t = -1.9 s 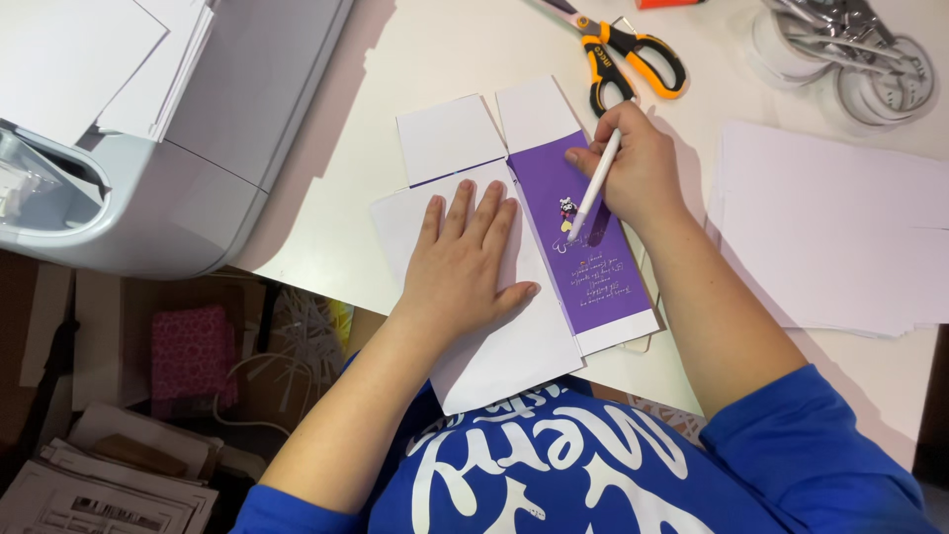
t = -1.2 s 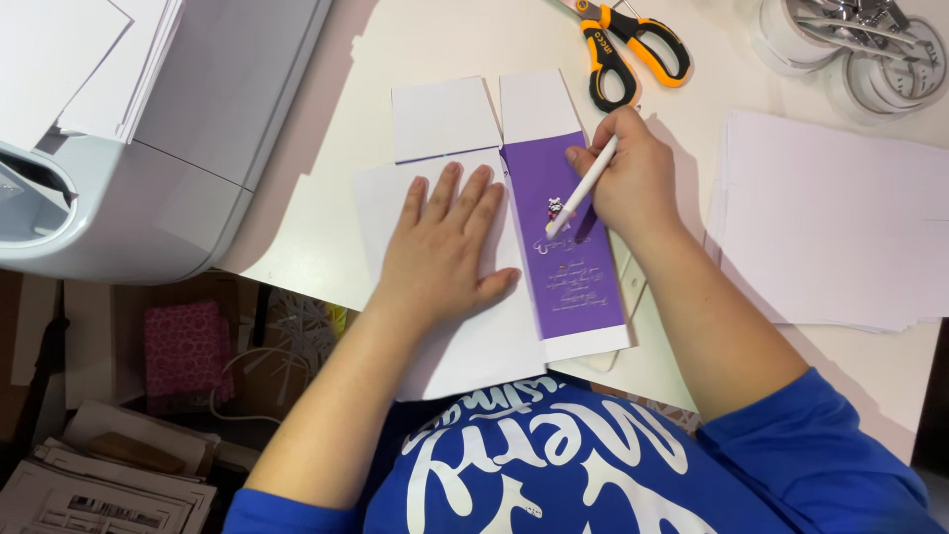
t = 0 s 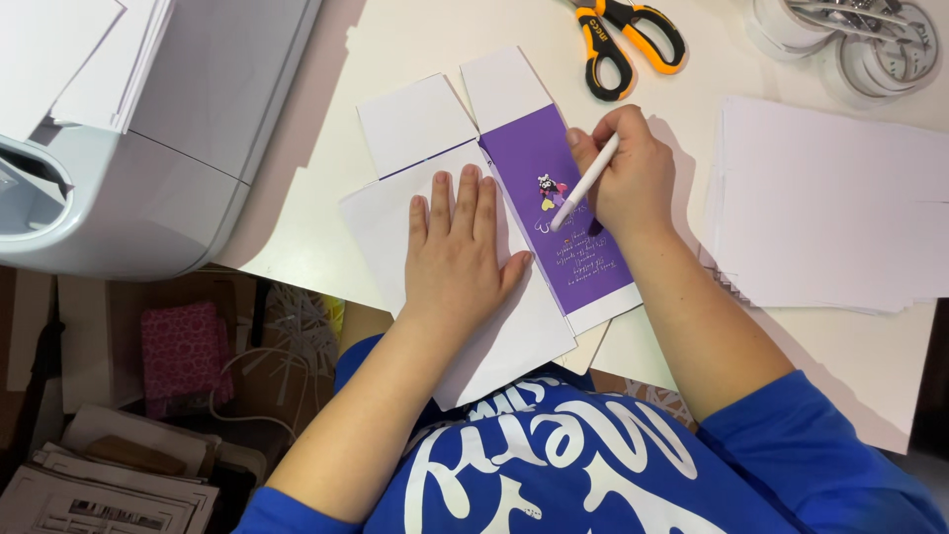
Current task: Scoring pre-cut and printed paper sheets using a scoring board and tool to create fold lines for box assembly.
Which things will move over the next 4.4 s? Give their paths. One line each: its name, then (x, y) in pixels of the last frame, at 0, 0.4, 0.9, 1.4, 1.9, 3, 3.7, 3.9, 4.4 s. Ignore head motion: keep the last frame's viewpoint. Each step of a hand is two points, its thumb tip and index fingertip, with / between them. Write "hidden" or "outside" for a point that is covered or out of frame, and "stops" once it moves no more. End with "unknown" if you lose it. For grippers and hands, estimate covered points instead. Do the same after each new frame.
white scoring stylus: (589, 178) (585, 177) (611, 173) (606, 173) (590, 176) (599, 170) stops
white cut paper sheet: (457, 270) (451, 246) (452, 229) stops
left hand: (526, 252)/(484, 184) (521, 238)/(493, 161) (534, 221)/(512, 148) (531, 226)/(502, 157) (526, 216)/(493, 150) (524, 235)/(504, 161) stops
right hand: (573, 134)/(599, 142) (569, 149)/(598, 145) (593, 146)/(613, 134) (592, 142)/(611, 135) (575, 142)/(603, 138) (584, 143)/(610, 138) (589, 143)/(612, 144) stops

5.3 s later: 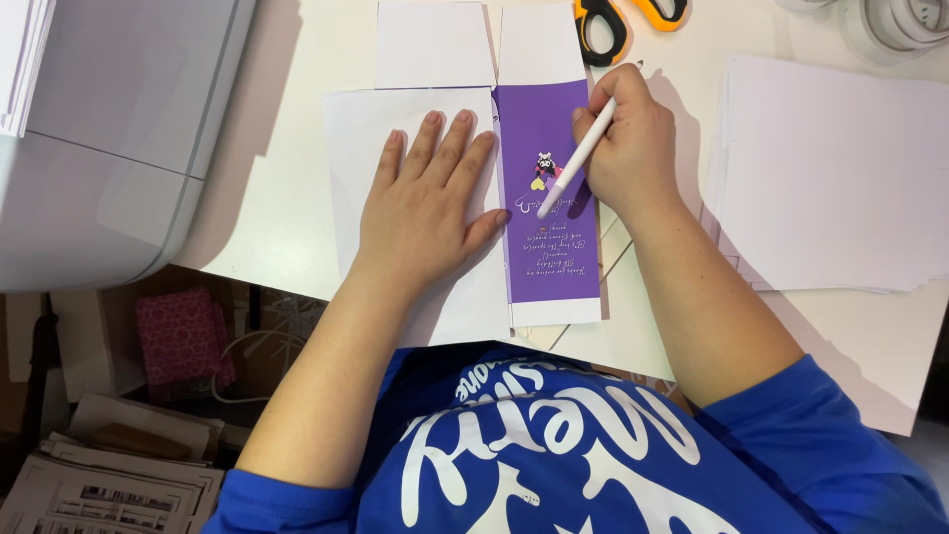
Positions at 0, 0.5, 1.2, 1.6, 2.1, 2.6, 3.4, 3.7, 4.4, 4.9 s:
white scoring stylus: (583, 151) (585, 149) (584, 148) (586, 152) (606, 256) (616, 252) (612, 249) (611, 251) (614, 258) (583, 114)
left hand: (508, 210)/(487, 132) (507, 211)/(486, 132) (507, 213)/(485, 133) (507, 213)/(488, 134) (508, 211)/(487, 133) (526, 246)/(488, 133) (526, 287)/(486, 135) stops
right hand: (582, 114)/(600, 114) (580, 114)/(600, 115) (580, 114)/(600, 113) (577, 116)/(602, 119) (566, 248)/(599, 217) (576, 237)/(603, 217) (566, 252)/(605, 214) (567, 254)/(606, 216) (570, 253)/(603, 222) (561, 82)/(597, 96)

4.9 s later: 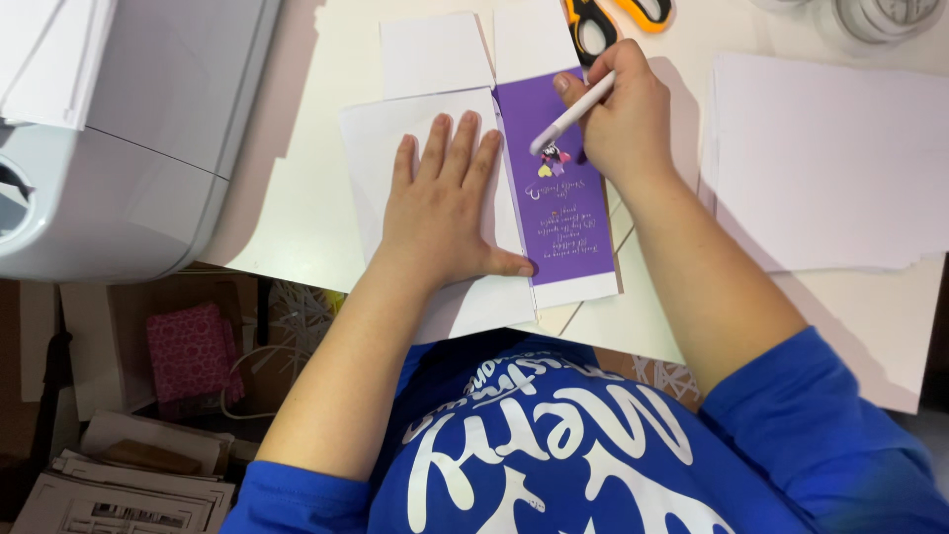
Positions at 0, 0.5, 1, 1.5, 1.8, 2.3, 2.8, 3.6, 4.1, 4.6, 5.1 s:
white scoring stylus: (581, 107) (570, 114) (576, 114) (573, 115) (582, 104) (621, 208) (622, 212) (599, 71) (583, 89) (585, 107) (608, 203)
right hand: (560, 78)/(594, 89) (562, 90)/(590, 88) (567, 92)/(593, 88) (567, 90)/(593, 88) (569, 83)/(601, 85) (582, 203)/(614, 182) (585, 201)/(616, 183) (526, 72)/(539, 67) (517, 79)/(517, 84) (522, 94)/(522, 115) (537, 181)/(538, 194)

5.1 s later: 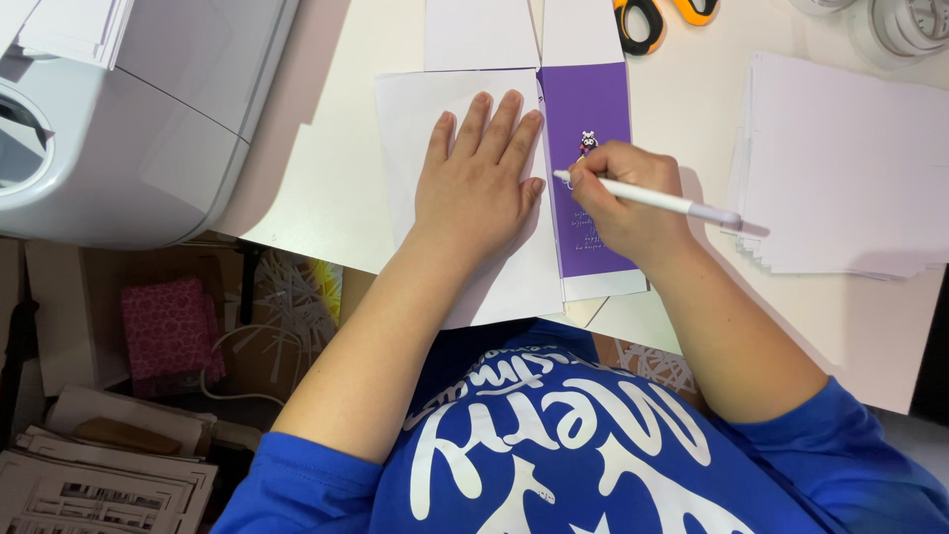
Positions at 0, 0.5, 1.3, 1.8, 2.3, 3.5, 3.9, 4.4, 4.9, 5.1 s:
white scoring stylus: (649, 197) (667, 301) (618, 93) (626, 229) (688, 321) (707, 295) (723, 285) (728, 103) (592, 110) (611, 113)
purple printed box template: (592, 171) (592, 171) (592, 171) (592, 171) (592, 171) (608, 164) (617, 149) (551, 126) (469, 145) (473, 145)
white cut paper sheet: (470, 199) (470, 199) (470, 199) (470, 199) (470, 199) (480, 166) (485, 163) (478, 239) (473, 256) (477, 253)
cream wooden board: (575, 223) (575, 223) (575, 223) (575, 223) (575, 223) (575, 223) (575, 223) (583, 176) (569, 187) (601, 166)
left hand: (538, 180)/(532, 112) (539, 178)/(534, 111) (539, 178)/(531, 117) (539, 177)/(531, 116) (539, 179)/(531, 116) (557, 133)/(538, 73) (561, 153)/(550, 139) (542, 240)/(527, 211) (552, 249)/(517, 210) (579, 262)/(537, 184)
right hand: (577, 170)/(576, 183) (588, 277)/(585, 284) (555, 70)/(561, 67) (571, 194)/(573, 199) (634, 263)/(626, 235) (638, 271)/(651, 247) (658, 246)/(676, 226) (645, 150)/(649, 119) (569, 83)/(583, 61) (583, 71)/(585, 61)

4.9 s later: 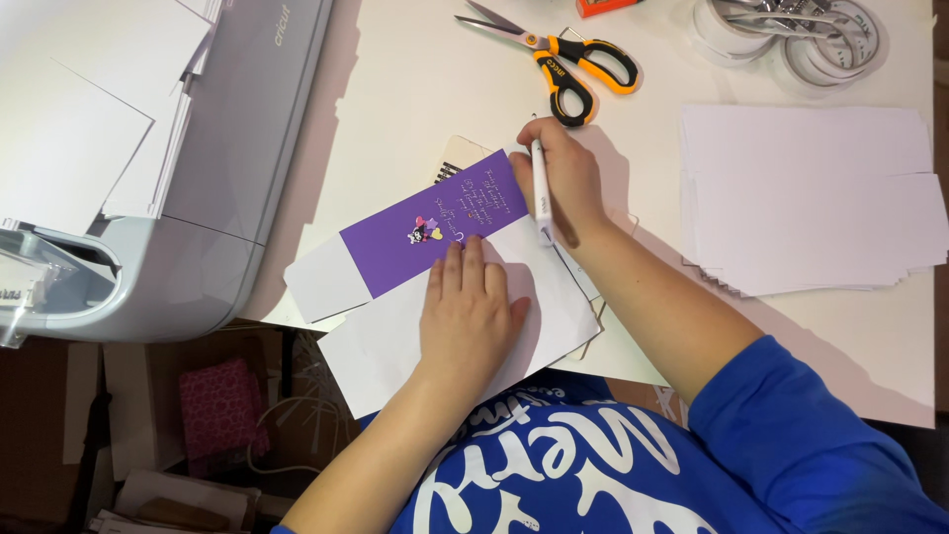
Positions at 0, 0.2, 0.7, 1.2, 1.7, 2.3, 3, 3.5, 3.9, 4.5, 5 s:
white scoring stylus: (540, 181) (556, 180) (564, 170) (549, 184) (552, 183) (553, 191) (558, 186) (558, 187) (609, 201) (607, 258) (607, 259)
purple printed box template: (437, 224) (439, 224) (456, 216) (442, 214) stops
white cut paper sheet: (460, 314) (461, 312) (480, 304) (457, 304) (453, 304) stops
cream wooden board: (529, 246) (552, 226) stops
left hand: (523, 301)/(488, 271) (544, 310)/(502, 247) (554, 305)/(517, 234) (523, 308)/(498, 239) (522, 302)/(498, 236) (527, 296)/(497, 234) (531, 295)/(498, 234) (554, 309)/(523, 235) (555, 307)/(523, 235) (571, 356)/(531, 236) (565, 362)/(531, 238)
right hand: (516, 162)/(523, 145) (527, 152)/(525, 144) (547, 137)/(542, 134) (525, 152)/(532, 139) (519, 158)/(526, 143) (516, 163)/(524, 151) (515, 163)/(524, 149) (514, 165)/(521, 150) (553, 193)/(568, 160) (563, 272)/(580, 226) (563, 277)/(581, 227)

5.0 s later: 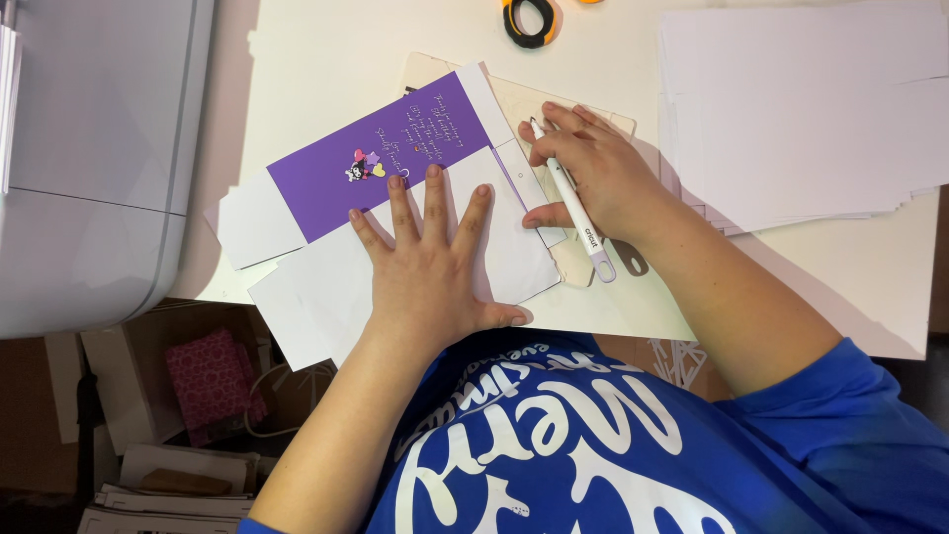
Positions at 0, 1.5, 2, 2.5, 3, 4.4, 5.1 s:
white scoring stylus: (574, 203) (574, 203) (580, 208) (581, 208) (579, 208) (507, 163) (507, 161)
left hand: (533, 320)/(483, 185) (486, 332)/(547, 265) (489, 333)/(544, 265) (499, 333)/(547, 265) (500, 334)/(549, 263) (518, 266)/(483, 208) (521, 267)/(484, 210)
right hand: (525, 227)/(543, 169) (524, 213)/(533, 168) (537, 213)/(540, 176) (534, 225)/(543, 181) (535, 223)/(536, 180) (473, 137)/(471, 119) (479, 128)/(479, 125)

